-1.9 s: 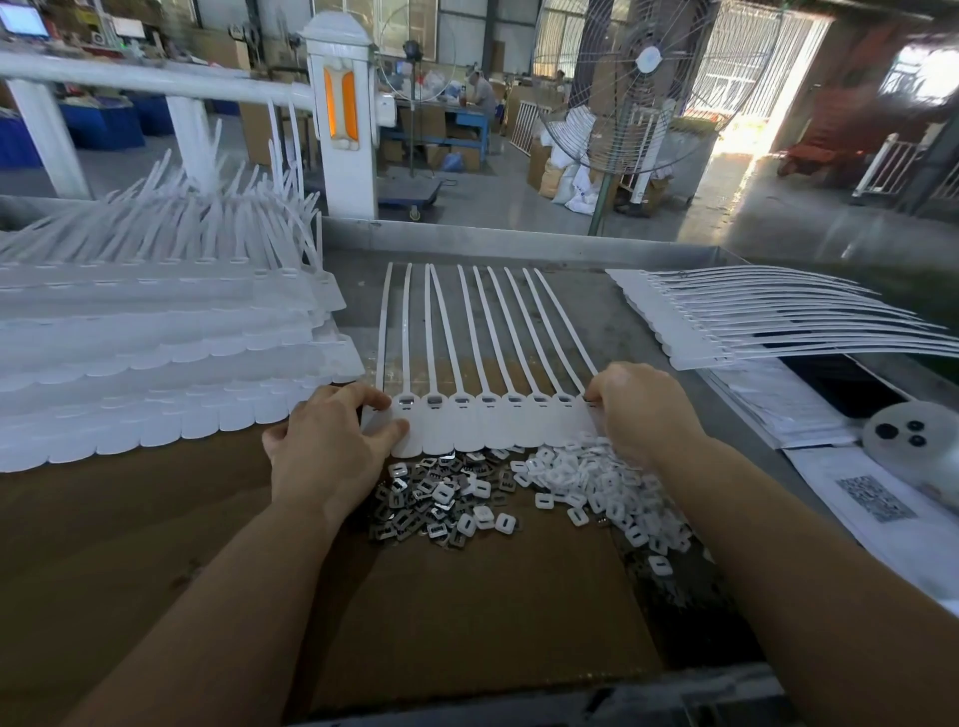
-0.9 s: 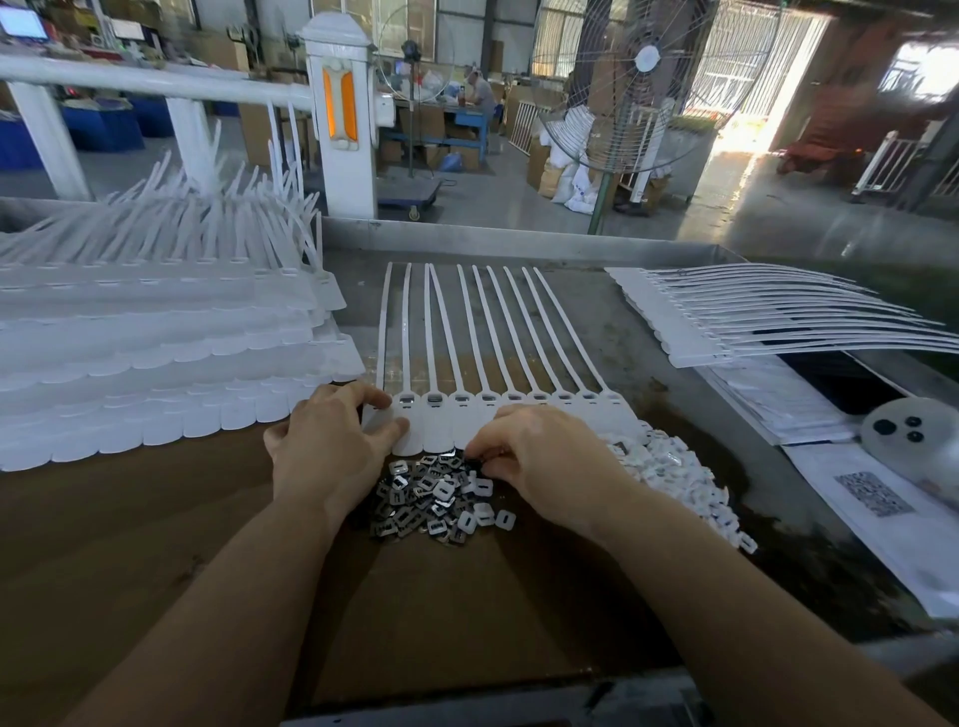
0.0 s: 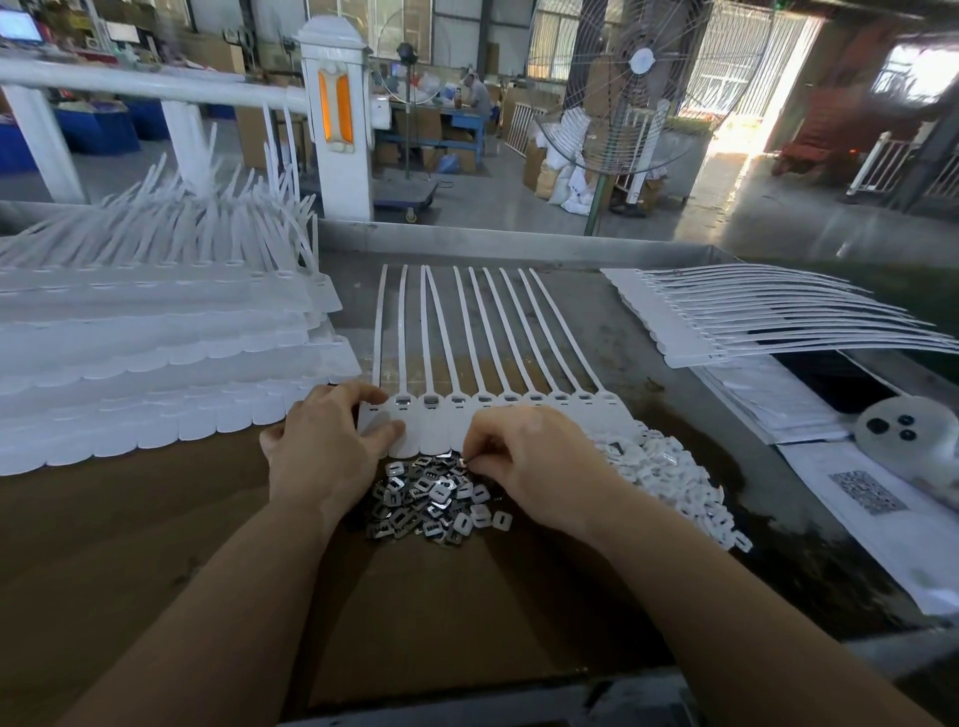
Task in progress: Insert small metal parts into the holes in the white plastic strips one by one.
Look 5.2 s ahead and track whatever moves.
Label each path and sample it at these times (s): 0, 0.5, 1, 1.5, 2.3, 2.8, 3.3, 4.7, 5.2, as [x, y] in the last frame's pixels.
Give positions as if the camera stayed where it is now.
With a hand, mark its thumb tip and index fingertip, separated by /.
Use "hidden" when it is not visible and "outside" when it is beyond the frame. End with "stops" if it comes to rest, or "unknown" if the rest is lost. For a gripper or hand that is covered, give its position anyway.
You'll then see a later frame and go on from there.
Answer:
small metal clip: [466, 459] [524, 415] [594, 388] [608, 393] hidden hidden hidden hidden hidden
right hand: [467, 453]/[458, 451] [528, 407]/[516, 408] [601, 381]/[592, 382] [630, 390]/[617, 382] [632, 403]/[614, 400] [590, 404]/[560, 373] [533, 427]/[509, 410] [531, 436]/[509, 425] [532, 433]/[510, 424]

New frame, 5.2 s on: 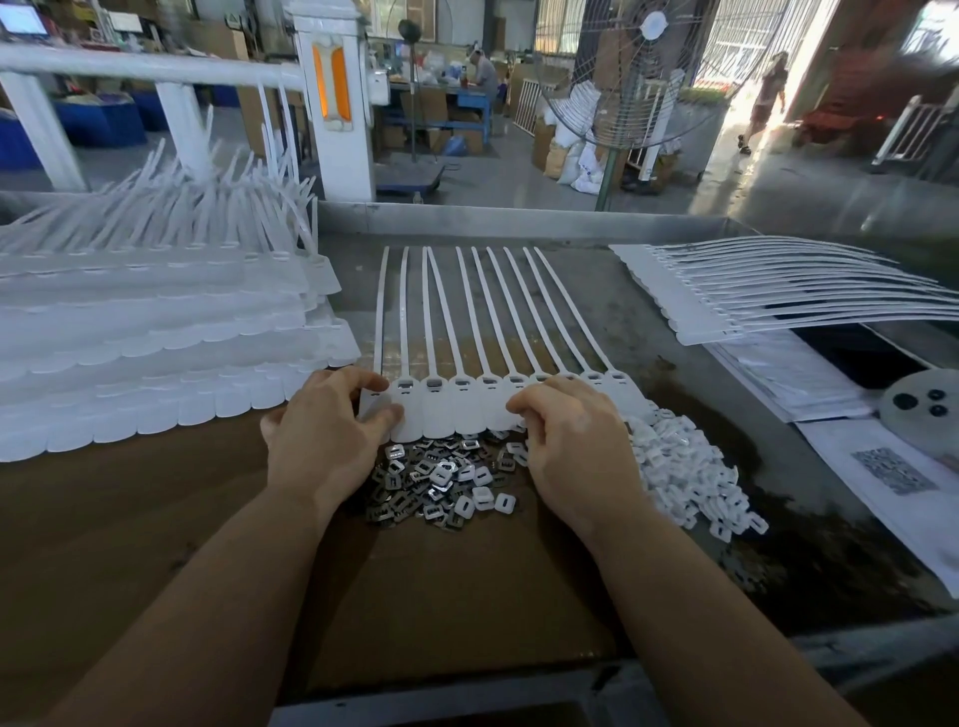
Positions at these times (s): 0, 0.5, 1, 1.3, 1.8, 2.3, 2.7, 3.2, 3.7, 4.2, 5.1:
small white slotted insert: hidden hidden hidden hidden hidden [454, 469] [459, 467] [393, 383] stops
left hand: [395, 392]/[384, 376] [405, 390]/[384, 369] [410, 403]/[387, 361] [409, 401]/[388, 360] [409, 397]/[393, 368] [460, 470]/[459, 467] [470, 476]/[461, 467] [392, 383]/[398, 368] [374, 368]/[384, 364] stops
right hand: [536, 414]/[513, 405] [539, 412]/[515, 403] [546, 413]/[524, 399] [548, 412]/[526, 396] [523, 426]/[506, 418] [523, 427]/[505, 421] [521, 429]/[504, 416] [516, 429]/[501, 423] [514, 424]/[496, 425] [514, 428]/[500, 430] [497, 419]/[490, 422]

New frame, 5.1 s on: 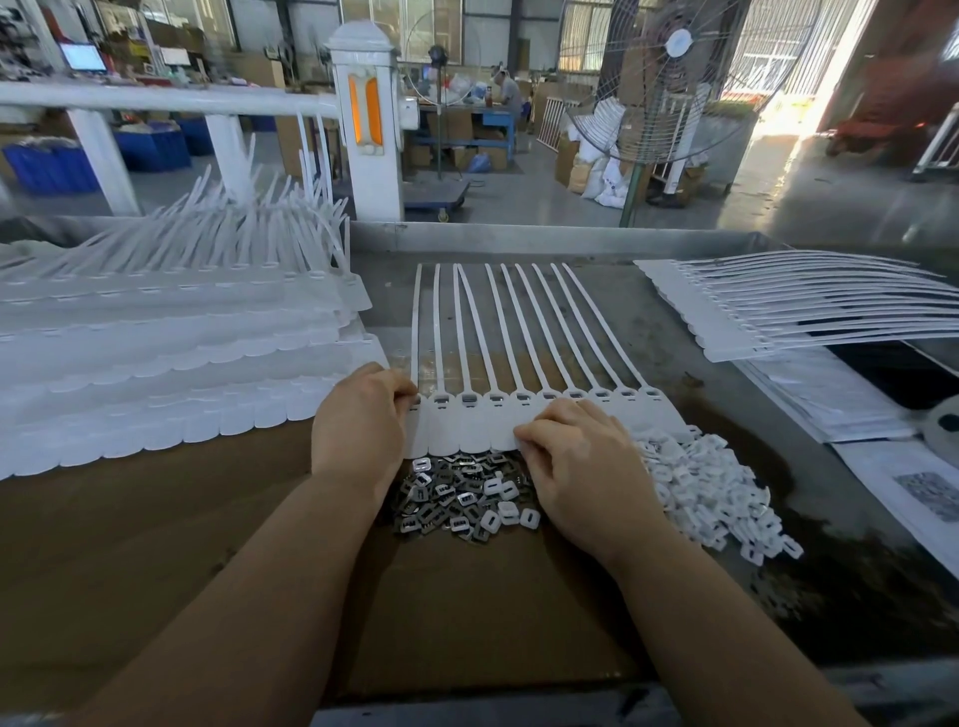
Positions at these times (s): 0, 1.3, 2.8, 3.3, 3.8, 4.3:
small white slotted insert: hidden hidden [447, 465] [442, 403] [440, 393] [444, 394]
left hand: [404, 381]/[411, 377] [419, 438]/[432, 442] [448, 467]/[451, 459] [438, 413]/[443, 405] [434, 380]/[438, 382] [436, 382]/[445, 388]

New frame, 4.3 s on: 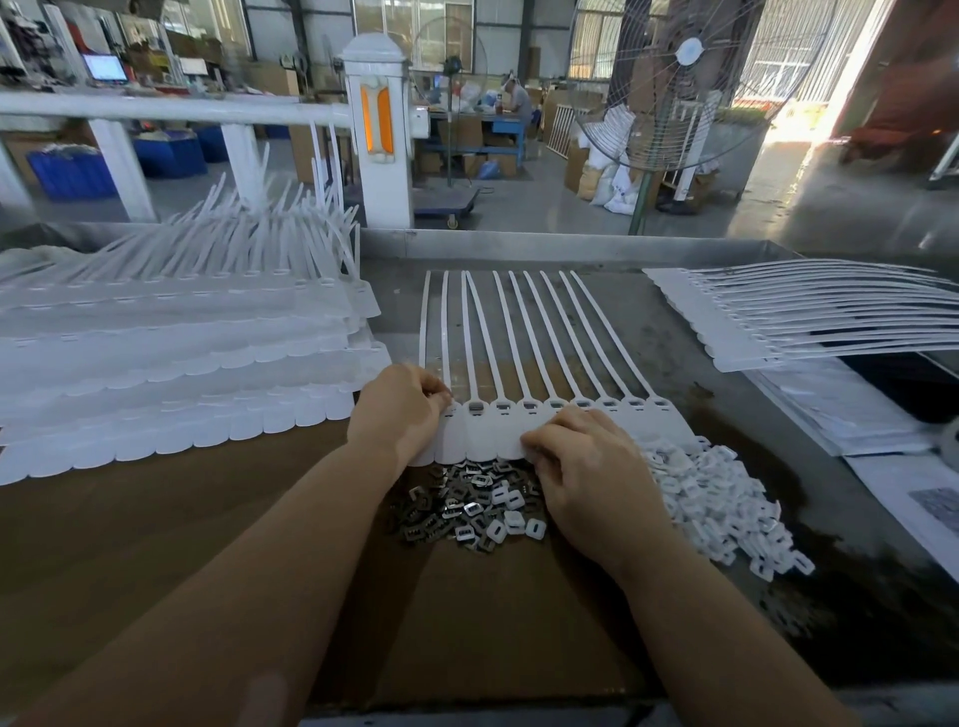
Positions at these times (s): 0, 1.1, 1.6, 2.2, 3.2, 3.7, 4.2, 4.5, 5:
small white slotted insert: hidden hidden [511, 488] [499, 435] [477, 403] [477, 397] [478, 399] [479, 399] hidden
left hand: [444, 389]/[452, 395] [477, 421]/[486, 412] [516, 494]/[521, 479] [499, 441]/[496, 436] [473, 405]/[478, 392] [475, 387]/[482, 387] [476, 384]/[476, 387] [479, 385]/[477, 387] [493, 420]/[495, 422]

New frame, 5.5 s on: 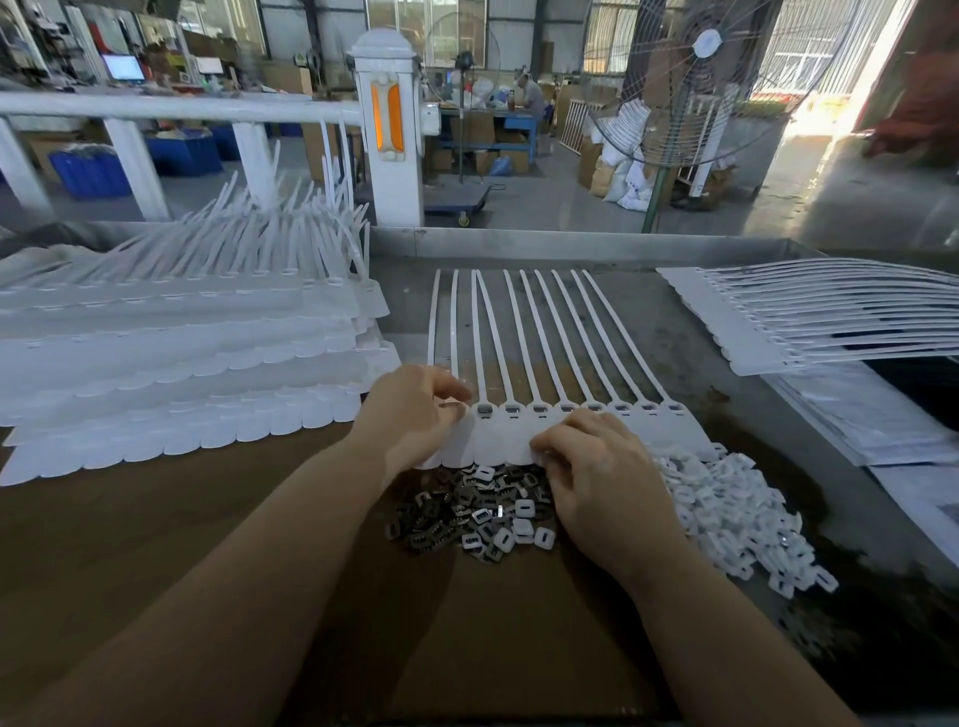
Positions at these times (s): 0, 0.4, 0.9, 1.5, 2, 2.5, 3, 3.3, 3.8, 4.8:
small metal clip: hidden hidden hidden hidden hidden hidden [499, 467] [473, 433] [473, 405] hidden
left hand: [461, 398]/[473, 393] [480, 400]/[497, 392] [478, 393]/[488, 397] [485, 404]/[500, 406] [494, 476]/[516, 471] [524, 497]/[537, 492] [499, 456]/[508, 456] [471, 428]/[484, 428] [468, 398]/[479, 401] [484, 398]/[498, 400]

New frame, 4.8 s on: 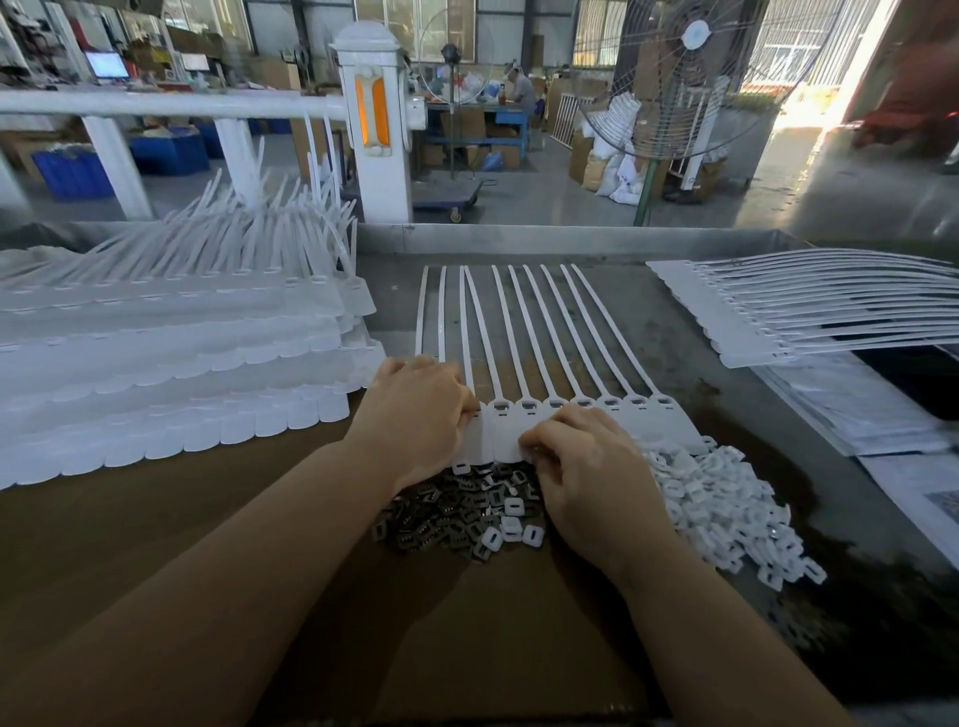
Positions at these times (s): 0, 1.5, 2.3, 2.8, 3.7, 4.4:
left hand: [472, 395]/[487, 397] [478, 394]/[484, 395] [467, 401]/[488, 393] [473, 456]/[487, 450] [465, 387]/[481, 383] [461, 377]/[474, 375]

